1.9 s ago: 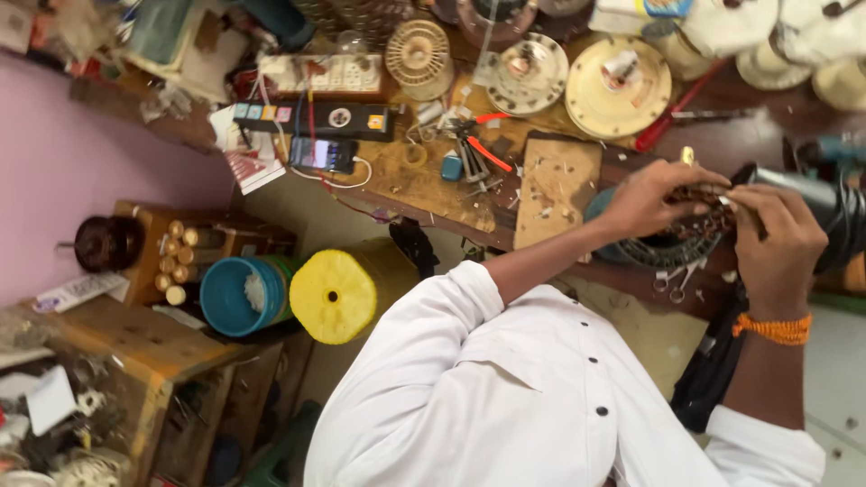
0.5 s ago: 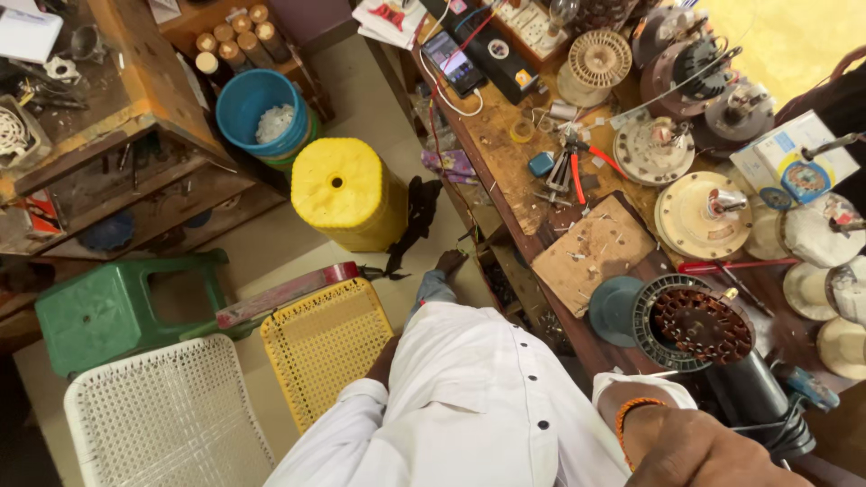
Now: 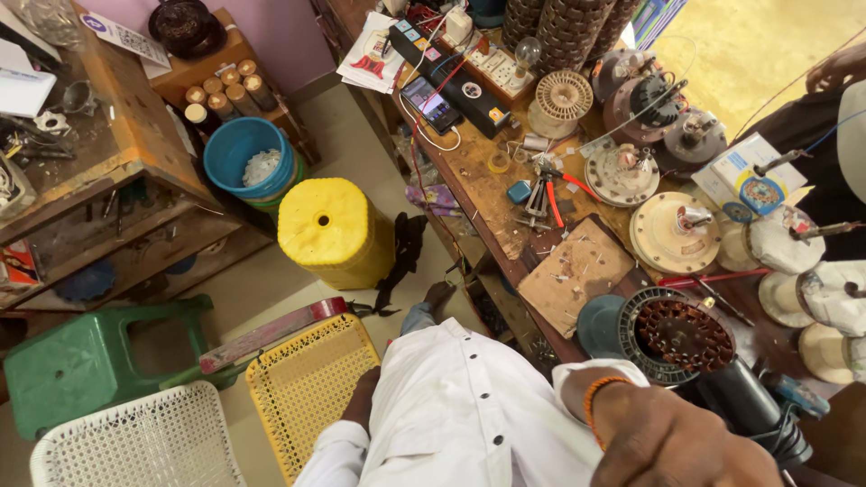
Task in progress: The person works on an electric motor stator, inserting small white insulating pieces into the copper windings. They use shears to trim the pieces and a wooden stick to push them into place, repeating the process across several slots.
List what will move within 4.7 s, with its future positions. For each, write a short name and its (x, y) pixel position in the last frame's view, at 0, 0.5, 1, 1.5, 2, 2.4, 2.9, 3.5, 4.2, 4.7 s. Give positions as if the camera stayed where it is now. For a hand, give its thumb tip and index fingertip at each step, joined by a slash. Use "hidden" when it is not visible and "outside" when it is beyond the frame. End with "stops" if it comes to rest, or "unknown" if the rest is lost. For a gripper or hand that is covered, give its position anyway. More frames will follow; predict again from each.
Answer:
small folded white insulating piece: hidden hidden (720, 361) (706, 351) (709, 346) (703, 339) (699, 341) (706, 338) (690, 350) (679, 358)
left hand: (407, 364)/(404, 371) (400, 349)/(394, 355) (615, 284)/(622, 279) (696, 330)/(707, 317) (679, 350)/(715, 332) (691, 346)/(714, 325) (679, 346)/(692, 337) (680, 349)/(699, 339) (684, 342)/(700, 336) (660, 356)/(687, 345)
right hand: outside outside (727, 366)/(732, 368) (717, 359)/(722, 354) (713, 354)/(722, 348) (708, 347)/(717, 344) (703, 349)/(715, 346) (709, 351)/(713, 343) (711, 348)/(716, 330) (687, 359)/(718, 347)

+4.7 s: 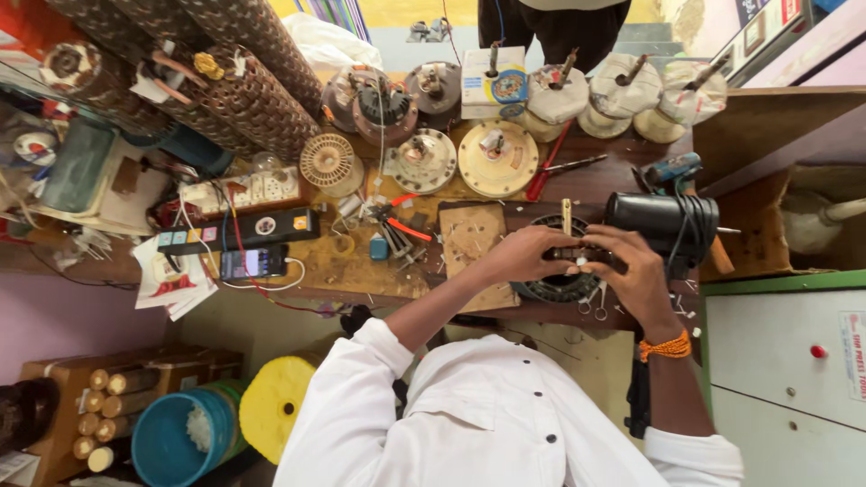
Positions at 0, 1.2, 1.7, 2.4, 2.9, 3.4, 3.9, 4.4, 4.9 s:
copper-wound motor stator with shaft: (571, 254) (571, 260) (569, 257) (569, 256) (578, 259) (569, 274) (573, 274) (577, 271) (583, 259)
small folded white insulating piece: (582, 261) hidden hidden hidden hidden (568, 292) (571, 296) (575, 294) hidden
left hand: (573, 269)/(580, 241) (573, 272)/(570, 247) (571, 266)/(569, 243) (571, 265)/(568, 243) (576, 268)/(576, 250) (566, 292)/(562, 266) (571, 295)/(565, 271) (576, 294)/(567, 273) (579, 278)/(577, 240)
right hand: (583, 264)/(591, 233) (580, 272)/(583, 247) (579, 266)/(582, 243) (579, 267)/(581, 243) (582, 272)/(590, 248) (569, 292)/(581, 270) (572, 292)/(583, 275) (576, 289)/(586, 276) (572, 294)/(603, 257)

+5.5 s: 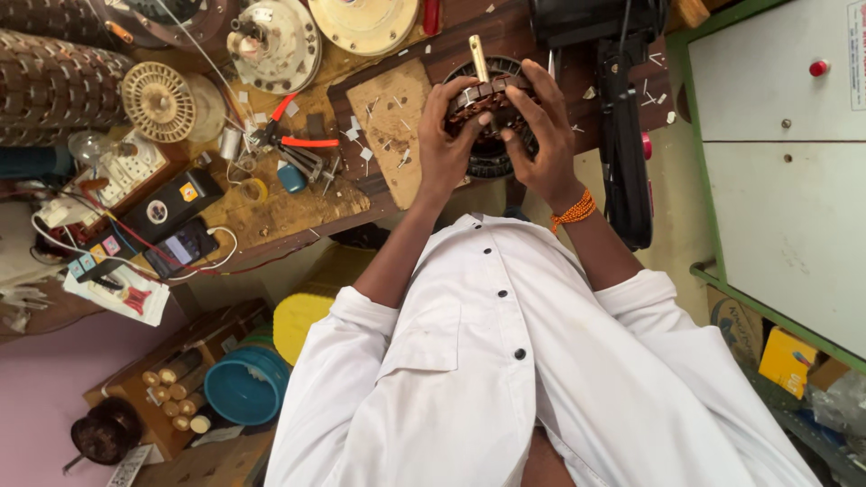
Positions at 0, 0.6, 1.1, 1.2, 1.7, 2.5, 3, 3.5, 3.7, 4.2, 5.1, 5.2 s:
small white insulating paper square: hidden hidden hidden hidden hidden hidden hidden (363, 119) (363, 119) (365, 118) (385, 144) (415, 170)
left hand: (492, 114)/(473, 80) (497, 115)/(498, 76) (478, 105)/(450, 67) (433, 118)/(408, 84) (406, 180)/(382, 161) (356, 140)/(348, 118) (352, 103)/(345, 90) (360, 117)/(354, 99) (359, 111)/(358, 97) (365, 115)/(362, 97) (378, 146)/(371, 152) (406, 175)/(400, 179)
right hand: (504, 126)/(511, 88) (517, 113)/(509, 106) (570, 161)/(561, 147) (569, 174)/(556, 162) (533, 181)/(518, 178) (533, 195)/(523, 192) (526, 193)/(523, 192) (552, 193)/(547, 194) (554, 191)/(549, 193) (543, 189)/(540, 193) (518, 204)/(507, 206) (494, 205)/(478, 202)

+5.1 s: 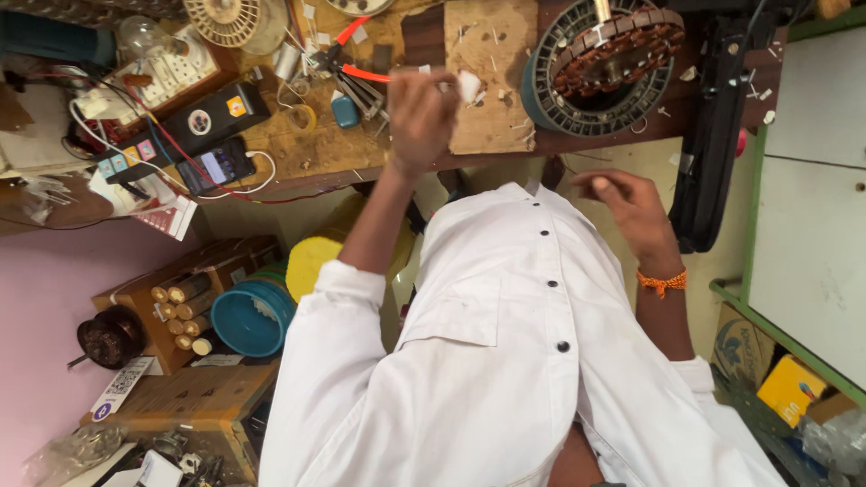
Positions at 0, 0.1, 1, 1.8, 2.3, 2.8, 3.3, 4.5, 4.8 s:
long steel scissors: (639, 124) (639, 124) (639, 124) (620, 126) (667, 167) (579, 162) (589, 159) (601, 152) (741, 117)
small white insulating paper square: (468, 87) (497, 121) (537, 166) (499, 110) (542, 114) (577, 112) (584, 113) (581, 93) (569, 132)
left hand: (459, 88)/(452, 93) (485, 126)/(480, 129) (535, 172)/(537, 160) (502, 110)/(508, 100) (538, 112)/(542, 97) (579, 101)/(576, 101) (587, 98)/(582, 101) (582, 77)/(580, 80) (578, 136)/(597, 79)
right hand: (594, 180)/(578, 180) (578, 174)/(556, 169) (532, 173)/(548, 171) (614, 158)/(649, 123) (606, 216)/(607, 196) (559, 251)/(541, 205) (568, 241)/(551, 204) (585, 228)/(575, 214) (626, 178)/(631, 128)

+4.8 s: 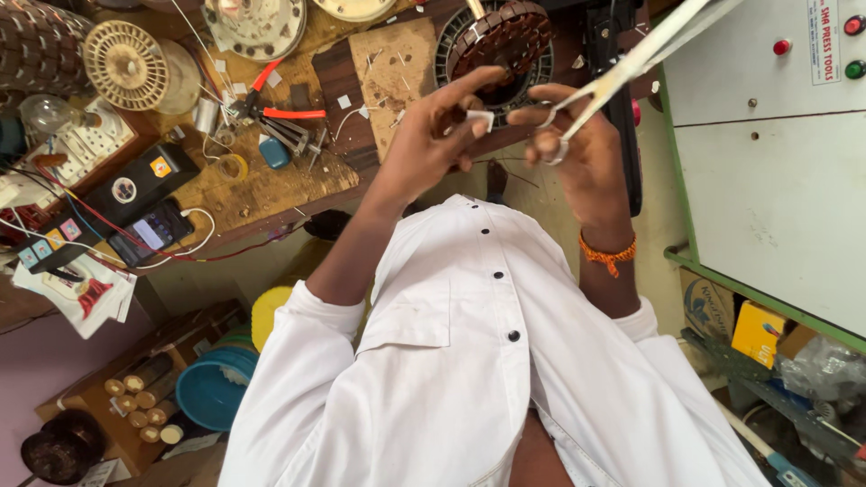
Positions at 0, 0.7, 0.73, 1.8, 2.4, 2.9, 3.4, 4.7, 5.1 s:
long steel scissors: (620, 74) (568, 110) (567, 110) (491, 126) (492, 126) (570, 65) (610, 55) (488, 134) (484, 125)
small white insulating paper square: (480, 120) (486, 147) (485, 146) (470, 77) (467, 75) (456, 63) (508, 115) (467, 81) (464, 77)
left hand: (488, 122)/(492, 67) (487, 152)/(487, 143) (486, 152)/(487, 143) (464, 67)/(469, 59) (464, 62)/(465, 65) (460, 60)/(466, 50) (500, 114)/(499, 67) (456, 73)/(459, 72) (455, 69)/(457, 71)
right hand: (537, 148)/(532, 105) (483, 159)/(491, 139) (481, 158)/(490, 139) (498, 216)/(472, 176) (500, 212)/(487, 189) (538, 152)/(516, 130) (513, 118)/(526, 95) (500, 213)/(482, 176) (497, 207)/(483, 176)

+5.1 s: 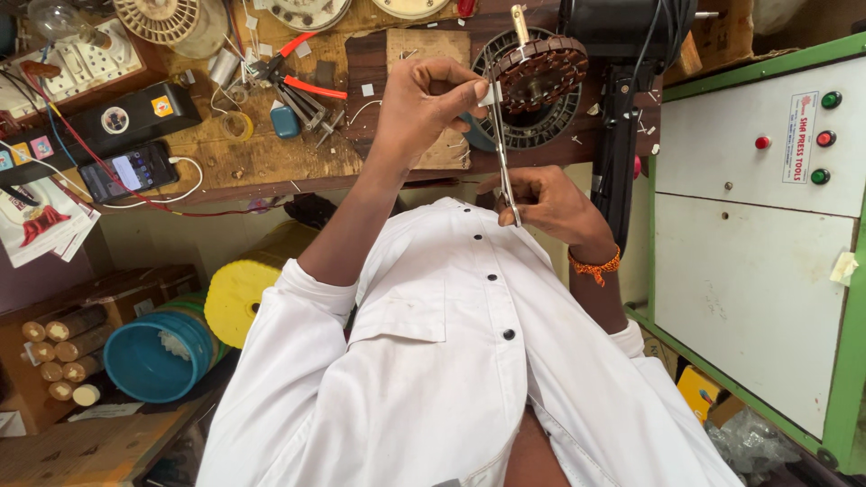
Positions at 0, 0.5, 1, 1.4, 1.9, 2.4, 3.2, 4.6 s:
long steel scissors: (499, 142) (600, 138) hidden hidden hidden hidden hidden hidden
small white insulating paper square: (490, 93) (467, 69) (483, 140) (489, 134) (487, 134) (491, 118) (477, 118) (535, 107)
left hand: (483, 84)/(484, 86) (459, 81)/(463, 60) (473, 136)/(475, 130) (480, 134)/(477, 133) (482, 135)/(481, 133) (489, 117)/(489, 115) (471, 124)/(471, 112) (524, 114)/(531, 100)
right hand: (491, 224)/(483, 192) (563, 188)/(561, 174) (550, 140)/(556, 123) (505, 141)/(505, 112) (491, 140)/(492, 130) (498, 130)/(502, 113) (484, 119)/(484, 106) (537, 109)/(544, 93)

